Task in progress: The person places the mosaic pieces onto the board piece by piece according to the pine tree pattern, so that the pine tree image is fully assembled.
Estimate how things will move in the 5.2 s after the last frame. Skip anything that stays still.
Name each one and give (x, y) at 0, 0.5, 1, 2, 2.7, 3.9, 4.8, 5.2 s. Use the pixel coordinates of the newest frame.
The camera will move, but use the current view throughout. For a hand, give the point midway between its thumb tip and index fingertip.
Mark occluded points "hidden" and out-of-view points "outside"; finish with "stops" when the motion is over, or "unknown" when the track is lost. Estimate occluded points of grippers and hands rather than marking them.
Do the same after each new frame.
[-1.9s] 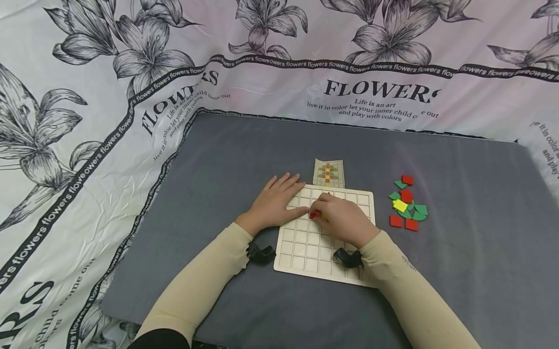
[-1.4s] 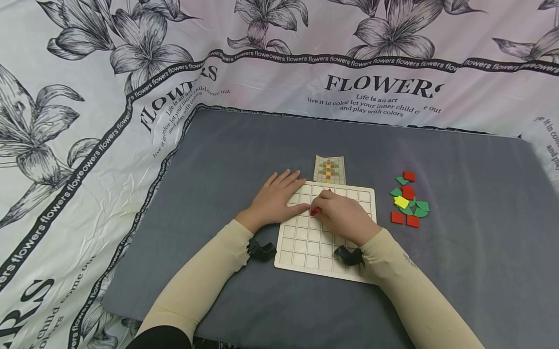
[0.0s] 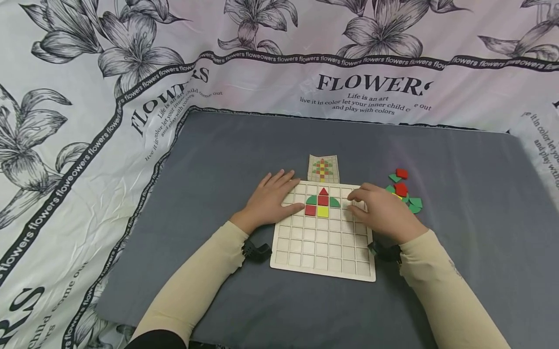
red square mosaic tile: (390, 214) (390, 214) (390, 214) (383, 214) (379, 216) (340, 212) (335, 212) (334, 213)
right hand: (353, 206) (376, 211) (387, 214) (383, 215) (379, 219) (342, 216) stops

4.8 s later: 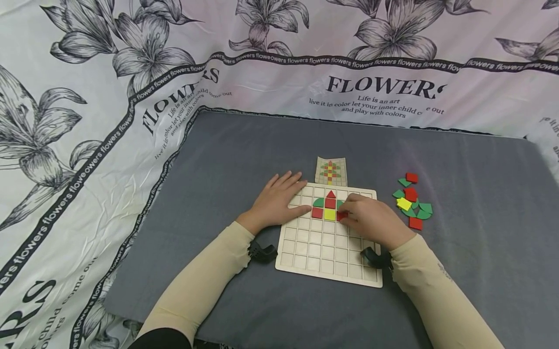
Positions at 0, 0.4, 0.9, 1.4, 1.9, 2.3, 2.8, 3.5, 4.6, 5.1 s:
green quarter-circle mosaic tile: (425, 207) (425, 207) (425, 207) (425, 207) (425, 207) (424, 206) (425, 205) (419, 196) (364, 207) (355, 217)
right hand: (343, 219) (347, 218) (369, 205) (402, 196) (424, 201) (426, 206) (427, 207) (420, 197) (369, 209) (359, 216)

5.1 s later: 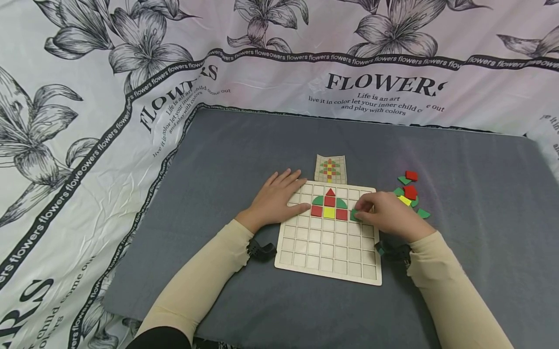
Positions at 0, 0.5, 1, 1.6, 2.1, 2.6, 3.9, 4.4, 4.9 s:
green quarter-circle mosaic tile: (398, 191) (398, 191) (398, 191) (398, 191) (398, 191) (397, 193) (383, 194) (369, 196) (348, 201)
right hand: (358, 215) (355, 216) (357, 219) (378, 203) (394, 192) (397, 192) (384, 197) (373, 198) (352, 202)

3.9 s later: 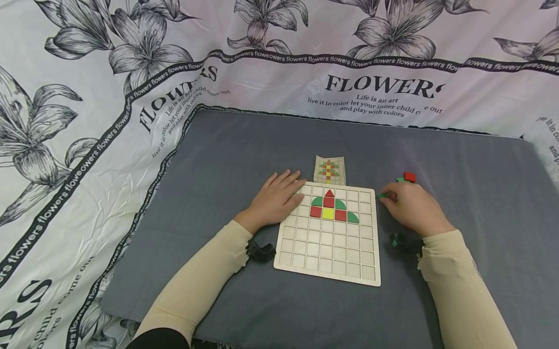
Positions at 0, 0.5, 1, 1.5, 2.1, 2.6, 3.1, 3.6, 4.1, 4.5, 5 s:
green quarter-circle mosaic tile: (382, 195) (368, 197) (347, 202) (318, 203) (304, 209) stops
right hand: (383, 198) (372, 199) (351, 203) (322, 200) (308, 208) (308, 209) (311, 209) (323, 207) (347, 206) (370, 201) (404, 195)

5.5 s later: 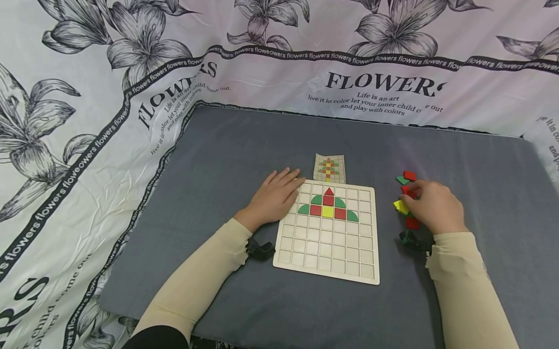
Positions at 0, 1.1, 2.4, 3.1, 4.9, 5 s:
red square mosaic tile: (407, 191) (363, 201) (327, 223) stops
right hand: (407, 194) (362, 204) (326, 229) (339, 219) (396, 183) (394, 184)

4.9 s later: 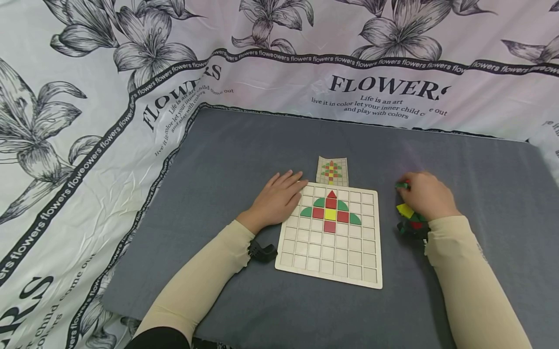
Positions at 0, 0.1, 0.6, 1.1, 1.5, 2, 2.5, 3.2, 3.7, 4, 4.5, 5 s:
green quarter-circle mosaic tile: (402, 185) (398, 186) (391, 188) (362, 192) (332, 211) (318, 223) stops
right hand: (400, 186) (398, 187) (390, 188) (363, 197) (334, 213) (321, 227) (319, 227) (336, 221) (365, 212) (383, 209) (410, 206) (424, 213)

